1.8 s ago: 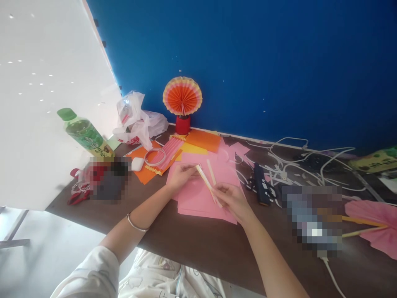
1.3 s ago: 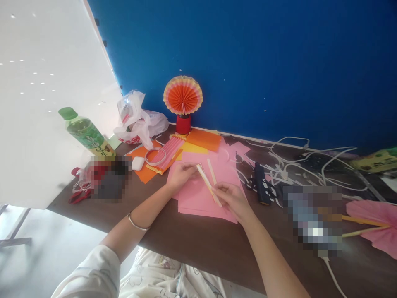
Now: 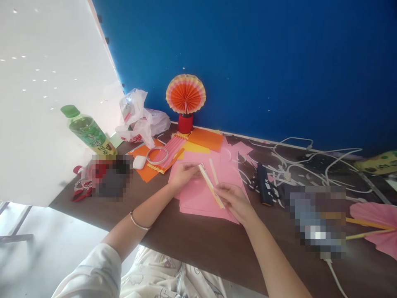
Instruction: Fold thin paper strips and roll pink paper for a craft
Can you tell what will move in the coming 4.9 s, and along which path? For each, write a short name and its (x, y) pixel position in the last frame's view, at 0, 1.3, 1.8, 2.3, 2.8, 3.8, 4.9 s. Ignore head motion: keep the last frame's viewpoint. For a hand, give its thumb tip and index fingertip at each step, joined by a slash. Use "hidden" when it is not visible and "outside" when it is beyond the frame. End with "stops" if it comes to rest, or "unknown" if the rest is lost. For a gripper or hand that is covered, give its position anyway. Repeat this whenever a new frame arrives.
pale yellow paper strip: (211, 185) (210, 186) (209, 184) (209, 184) (209, 183) (207, 180) (213, 164)
left hand: (201, 166)/(204, 166) (201, 163)/(203, 166) (208, 172)/(210, 173) (212, 177)/(212, 176) (211, 176)/(213, 176) (206, 171)/(208, 172) (189, 157)/(192, 154)
right hand: (214, 189)/(216, 192) (214, 188)/(215, 193) (213, 188)/(213, 191) (211, 188)/(212, 191) (211, 189)/(210, 191) (213, 186)/(212, 190) (227, 182)/(223, 178)

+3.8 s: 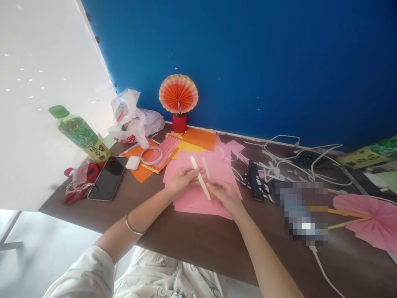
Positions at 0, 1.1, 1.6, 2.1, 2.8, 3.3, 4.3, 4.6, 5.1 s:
pale yellow paper strip: (200, 178) (207, 162) (205, 171) stops
white tape roll: (151, 155) (151, 155) (151, 155) (151, 155) (153, 157) (222, 173) (204, 164) (204, 168) (202, 171)
left hand: (200, 169)/(202, 170) (183, 156)/(186, 153) (168, 159)/(172, 160) (188, 166)/(191, 169) (151, 163)/(151, 166) (212, 183)/(219, 183) (207, 178)/(214, 176) (209, 183)/(215, 180) (208, 185)/(215, 180)
right hand: (206, 183)/(206, 187) (220, 179)/(216, 175) (232, 176)/(227, 175) (274, 186)/(268, 185) (268, 199)/(261, 193) (239, 178)/(240, 171) (217, 184)/(214, 178) (217, 186)/(213, 177) (216, 189)/(213, 178)

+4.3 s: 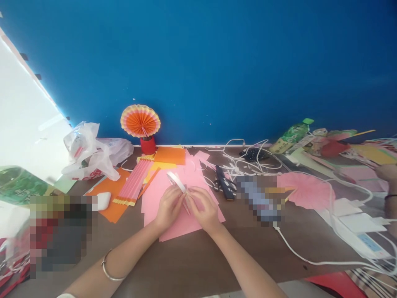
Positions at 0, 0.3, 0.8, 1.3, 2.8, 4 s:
white tape roll: (177, 182) (178, 186) (176, 189) (175, 190) (176, 190) (171, 188)
left hand: (182, 195)/(188, 191) (185, 200)/(190, 194) (185, 202)/(190, 194) (185, 202)/(190, 194) (186, 202)/(190, 195) (170, 196)/(180, 186)
right hand: (192, 198)/(188, 194) (193, 200)/(186, 193) (193, 203)/(186, 194) (191, 204)/(183, 196) (192, 201)/(185, 195) (218, 187)/(218, 186)

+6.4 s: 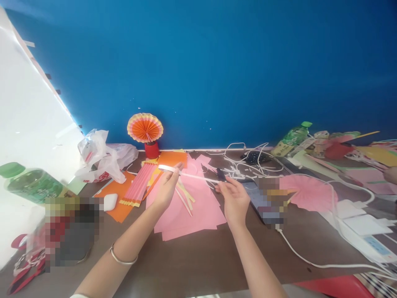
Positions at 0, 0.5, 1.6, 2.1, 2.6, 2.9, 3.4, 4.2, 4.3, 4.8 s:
white tape roll: (169, 169) (169, 168) (105, 180) stops
orange paper strip: (153, 185) (153, 185) hidden hidden (175, 199) (184, 201) (186, 206) stops
length of white tape: (198, 177) (198, 178) (219, 187) (206, 191) (218, 213) (213, 212) (189, 200) stops
right hand: (220, 184)/(224, 179) (218, 184)/(218, 183) (213, 186)/(216, 189) (208, 188)/(213, 187) (211, 192)/(212, 184) (202, 195)/(201, 187) (183, 187)/(183, 187) (184, 188)/(185, 188) stops

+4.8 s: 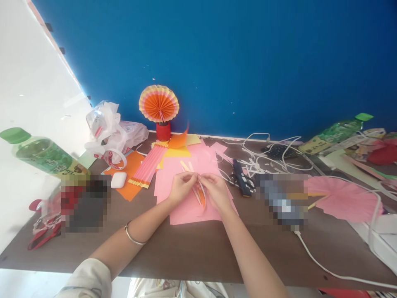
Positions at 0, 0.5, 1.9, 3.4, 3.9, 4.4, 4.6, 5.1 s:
orange paper strip: (201, 194) (200, 192) (198, 189) (196, 178) (192, 174) (187, 171) stops
length of white tape: (203, 192) (202, 190) (200, 189) (196, 178) (192, 174) (187, 171) stops
left hand: (198, 174)/(200, 179) (193, 171)/(196, 173) (193, 171)/(193, 171) (195, 171)/(193, 170) (188, 165)/(190, 167) (184, 163)/(186, 164) (180, 161)/(183, 164) (184, 162)/(188, 165)

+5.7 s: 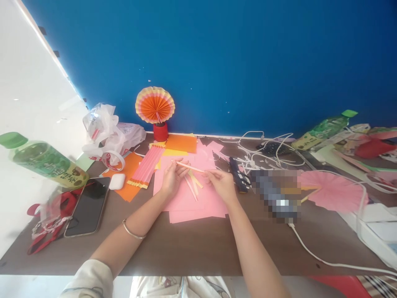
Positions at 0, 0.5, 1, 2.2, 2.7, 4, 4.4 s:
pale yellow paper strip: (193, 178) (193, 178) (193, 171) (219, 164) stops
pale yellow paper strip: (194, 184) (194, 184) (195, 171) (221, 168) stops
thin pink paper strip: (191, 189) (191, 189) (191, 189) (178, 182) (170, 171) (177, 165) (178, 165)
orange paper strip: (191, 168) (222, 158) (212, 164) stops
left hand: (174, 159)/(180, 159) (173, 160)/(178, 159) (181, 203)/(185, 190) (183, 213)/(191, 198) (176, 189)/(176, 178) (177, 192)/(183, 194) (178, 191)/(182, 193)
right hand: (206, 171)/(205, 173) (226, 169)/(223, 165) (200, 180)/(200, 182) (192, 182)/(192, 182) (189, 183)/(187, 186) (184, 189)/(180, 192) (185, 188)/(182, 191)

